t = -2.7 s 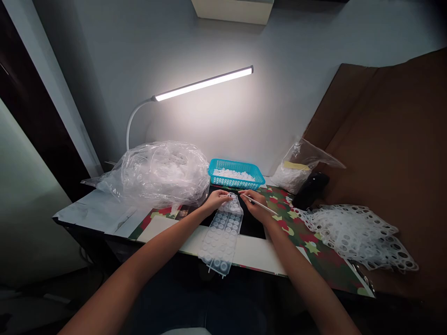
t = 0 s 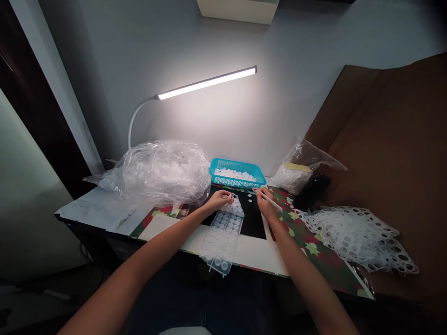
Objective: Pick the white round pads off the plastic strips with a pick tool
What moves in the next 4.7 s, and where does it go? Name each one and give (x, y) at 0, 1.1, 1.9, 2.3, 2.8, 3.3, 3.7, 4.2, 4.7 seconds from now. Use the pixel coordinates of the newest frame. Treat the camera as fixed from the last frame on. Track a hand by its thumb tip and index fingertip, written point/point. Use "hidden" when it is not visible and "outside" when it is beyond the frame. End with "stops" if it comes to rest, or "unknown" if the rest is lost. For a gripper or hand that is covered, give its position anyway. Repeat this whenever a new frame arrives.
thin white pick tool: (270, 201) (269, 196) (260, 206) (260, 206) (261, 205) (273, 200) (265, 204) (262, 206) (261, 205)
right hand: (256, 190)/(256, 195) (250, 192)/(250, 195) (240, 199)/(240, 201) (240, 199)/(239, 202) (246, 192)/(244, 196) (260, 188)/(256, 190) (245, 196)/(247, 201) (242, 200)/(241, 204) (248, 193)/(246, 197)

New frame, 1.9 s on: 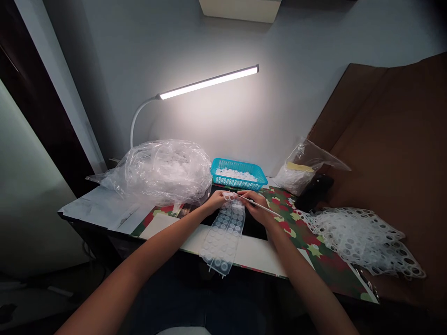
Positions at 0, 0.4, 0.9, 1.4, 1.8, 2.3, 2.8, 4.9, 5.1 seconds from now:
thin white pick tool: (261, 207) (261, 207) (262, 205) (274, 201) (266, 205) (263, 206) (262, 205) (258, 208) (268, 204)
right hand: (241, 199)/(240, 202) (241, 199)/(240, 202) (247, 192)/(245, 196) (261, 188)/(258, 191) (246, 196)/(248, 202) (243, 200)/(242, 204) (249, 193)/(247, 198) (248, 193)/(243, 196) (257, 192)/(254, 197)

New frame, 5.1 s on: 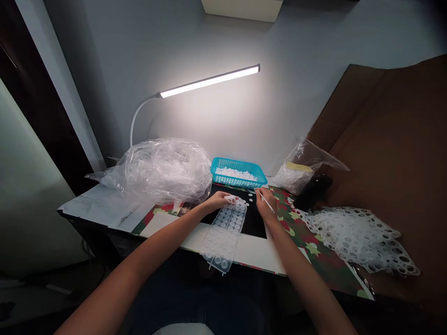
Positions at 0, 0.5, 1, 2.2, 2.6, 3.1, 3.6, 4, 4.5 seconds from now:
thin white pick tool: (267, 203) (264, 204) (255, 210) (254, 206) (252, 210) (257, 204) (267, 202) (263, 205) (258, 207)
left hand: (238, 204)/(239, 200) (238, 200)/(237, 197) (236, 197)/(235, 194) (237, 199)/(236, 194) (237, 198)/(235, 194) (239, 201)/(238, 194) (239, 196)/(238, 196) (234, 187)/(237, 198) (234, 189)/(237, 195)
right hand: (256, 191)/(253, 196) (246, 196)/(247, 201) (238, 201)/(237, 204) (241, 195)/(238, 199) (237, 199)/(235, 203) (246, 193)/(242, 196) (254, 192)/(253, 197) (244, 194)/(244, 199) (242, 195)/(240, 199)

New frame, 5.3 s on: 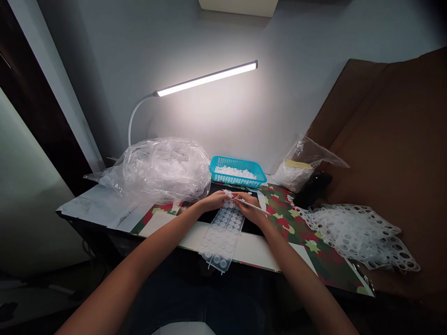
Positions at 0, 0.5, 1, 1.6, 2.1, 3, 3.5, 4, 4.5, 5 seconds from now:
thin white pick tool: (254, 207) (261, 202) (254, 207) (253, 209) (259, 202) (292, 215) (291, 211) (265, 188) (252, 204) (249, 208)
right hand: (235, 200)/(235, 204) (245, 192)/(246, 198) (237, 198)/(235, 200) (236, 198)/(234, 200) (249, 189)/(247, 193) (273, 222)/(271, 222) (271, 220)/(273, 223) (248, 189)/(250, 193) (233, 197)/(231, 201) (233, 197)/(230, 200)

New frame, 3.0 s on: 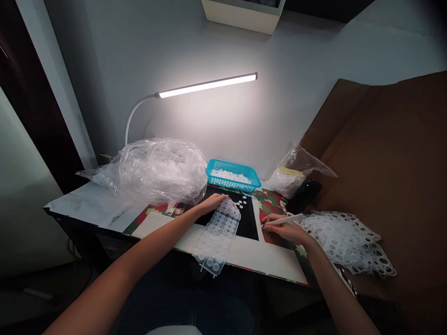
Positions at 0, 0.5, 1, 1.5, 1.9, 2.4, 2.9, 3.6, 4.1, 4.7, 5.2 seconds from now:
thin white pick tool: (284, 220) (284, 216) (260, 193) (247, 208) (243, 212) (250, 202) (257, 201) (246, 210) (248, 210) (246, 213) (257, 208)
right hand: (266, 226)/(264, 227) (264, 224)/(266, 227) (243, 193)/(245, 197) (229, 200)/(227, 204) (229, 200)/(225, 203) (237, 192)/(233, 194) (245, 193)/(245, 197) (229, 200)/(228, 203) (230, 201)/(227, 202) (230, 202)/(226, 204) (240, 195)/(239, 198)

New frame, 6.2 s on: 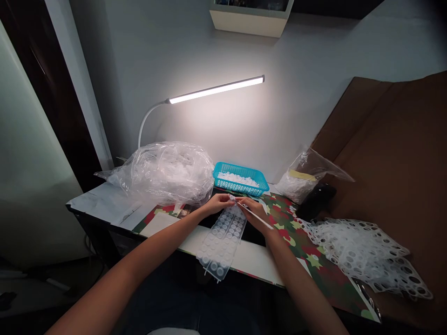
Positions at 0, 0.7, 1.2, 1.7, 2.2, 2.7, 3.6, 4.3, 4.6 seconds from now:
thin white pick tool: (256, 217) (256, 214) (248, 217) (270, 207) (266, 209) (259, 216) (255, 208) (251, 215) (251, 215)
right hand: (239, 205)/(235, 208) (238, 201)/(235, 204) (237, 203)/(232, 204) (257, 195)/(254, 198) (249, 199)/(249, 204) (239, 206)/(238, 209) (242, 198)/(238, 202) (237, 203)/(233, 206) (239, 200)/(235, 203)

